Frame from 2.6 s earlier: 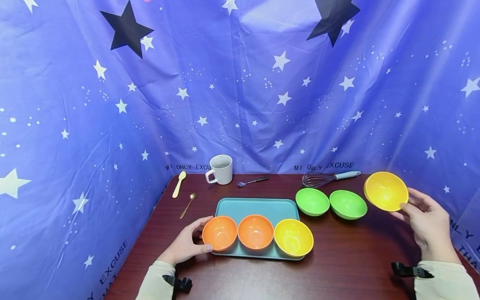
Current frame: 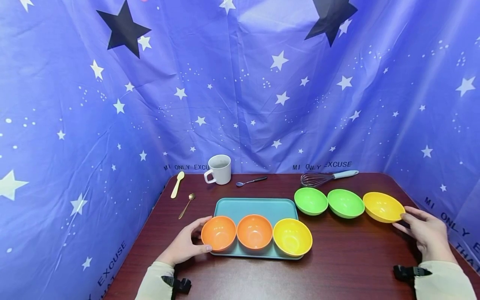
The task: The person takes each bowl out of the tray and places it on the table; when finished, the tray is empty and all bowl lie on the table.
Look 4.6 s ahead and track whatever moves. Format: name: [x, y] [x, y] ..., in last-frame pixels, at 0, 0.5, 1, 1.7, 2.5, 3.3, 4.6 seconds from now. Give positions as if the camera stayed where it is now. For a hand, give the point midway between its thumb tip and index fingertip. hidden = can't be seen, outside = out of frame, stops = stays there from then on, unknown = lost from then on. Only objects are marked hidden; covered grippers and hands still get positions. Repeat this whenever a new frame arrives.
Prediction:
yellow bowl: [293, 238] [293, 238] [293, 238] [293, 238] [293, 238] [293, 237] [299, 230]
right hand: [407, 209] [411, 205] [406, 196] [350, 197] [309, 218] [301, 236] [307, 230]

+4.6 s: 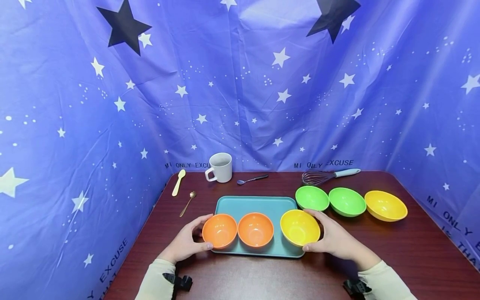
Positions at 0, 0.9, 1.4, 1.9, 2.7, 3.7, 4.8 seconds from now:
yellow bowl: [300, 228] [320, 227] [324, 230] [324, 231] [322, 237] stops
right hand: [308, 229] [329, 228] [331, 230] [331, 230] [328, 219] [286, 213] [259, 225]

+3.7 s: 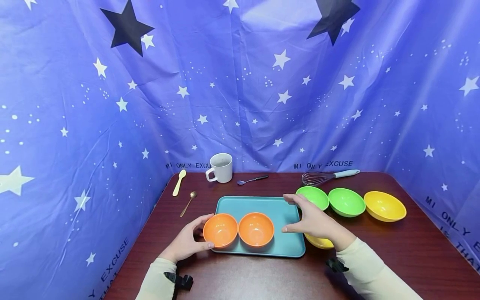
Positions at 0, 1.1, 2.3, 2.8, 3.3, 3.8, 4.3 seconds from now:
orange bowl: [256, 231] [256, 231] [255, 229] [260, 222] [271, 213] [293, 210] [315, 212]
right hand: [286, 213] [259, 225] [258, 230] [262, 222] [274, 215] [295, 211] [317, 211]

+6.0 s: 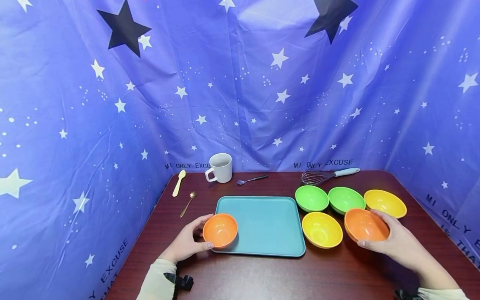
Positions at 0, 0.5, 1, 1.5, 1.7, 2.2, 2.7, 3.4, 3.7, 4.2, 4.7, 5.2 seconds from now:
left hand: [216, 231] [216, 231] [217, 231] [217, 230] [217, 231] [217, 231] [215, 233] [215, 239] stops
right hand: [371, 226] [369, 230] [368, 230] [368, 230] [368, 230] [370, 226] [370, 213] [325, 203] [307, 202] [282, 206] [261, 213] [249, 216]

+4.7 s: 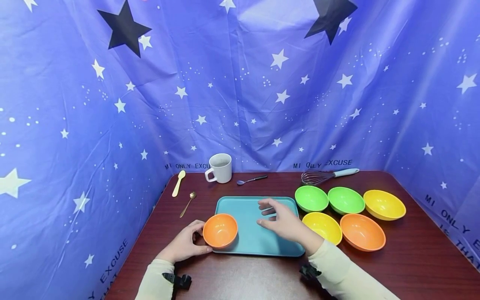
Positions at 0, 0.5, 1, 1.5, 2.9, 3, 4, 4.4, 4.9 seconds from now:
orange bowl: [221, 231] [221, 231] [221, 231] [221, 231] [223, 231] [224, 230] [255, 206] [280, 205] [311, 203]
right hand: [261, 213] [249, 216] [242, 220] [236, 220] [236, 222] [237, 221] [270, 196] [296, 197] [329, 198]

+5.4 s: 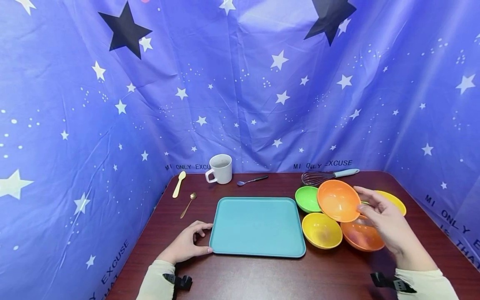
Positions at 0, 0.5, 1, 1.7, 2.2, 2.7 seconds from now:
orange bowl: [339, 201] [365, 201] [387, 206] [403, 221] [409, 230] [411, 235]
right hand: [359, 198] [386, 201] [410, 206] [427, 221] [434, 229] [438, 236]

